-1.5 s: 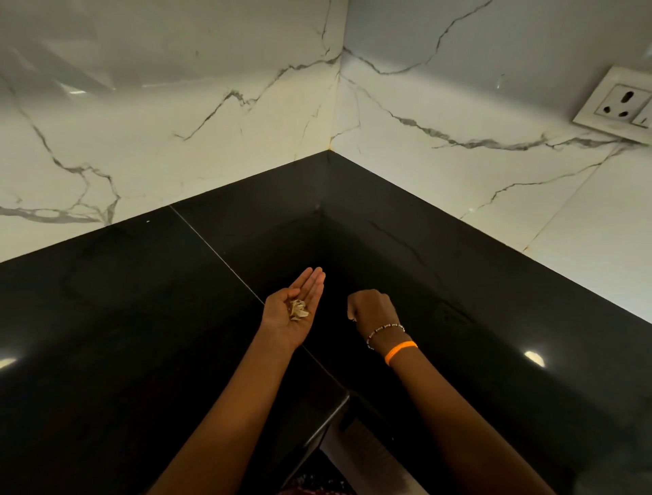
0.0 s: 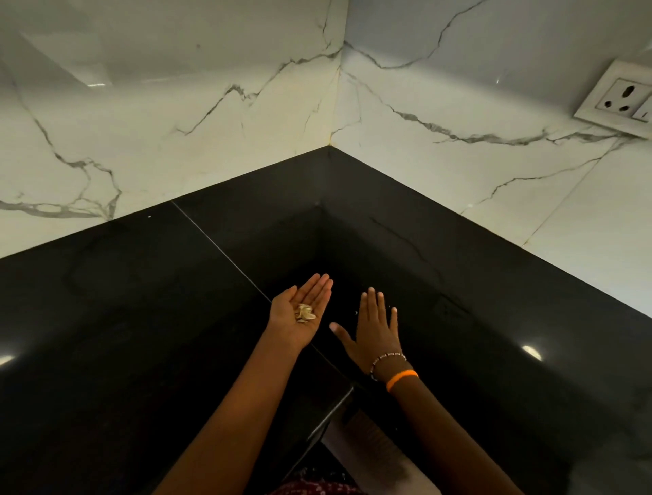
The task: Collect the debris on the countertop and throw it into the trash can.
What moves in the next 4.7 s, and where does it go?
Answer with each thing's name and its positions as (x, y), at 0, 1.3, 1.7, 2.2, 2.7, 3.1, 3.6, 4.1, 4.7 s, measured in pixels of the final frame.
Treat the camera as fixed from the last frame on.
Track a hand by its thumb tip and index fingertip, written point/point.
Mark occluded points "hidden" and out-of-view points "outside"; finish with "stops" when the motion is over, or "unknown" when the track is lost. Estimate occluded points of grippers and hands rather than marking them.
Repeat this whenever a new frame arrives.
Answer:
pile of pale garlic peels: (305, 312) (299, 316) (297, 318) (297, 316) (309, 329) (283, 339) (296, 391) outside outside
left hand: (301, 287)/(325, 277) (296, 290)/(321, 281) (293, 291)/(317, 282) (293, 290)/(318, 281) (302, 303)/(326, 295) (278, 312)/(301, 298) (289, 357)/(315, 341) outside/(345, 486) outside
right hand: (333, 322)/(367, 291) (353, 311)/(355, 290) (348, 305)/(349, 303) (354, 286)/(352, 292) (311, 312)/(316, 308) (338, 297)/(356, 273) (325, 402)/(326, 348) outside/(375, 483) outside

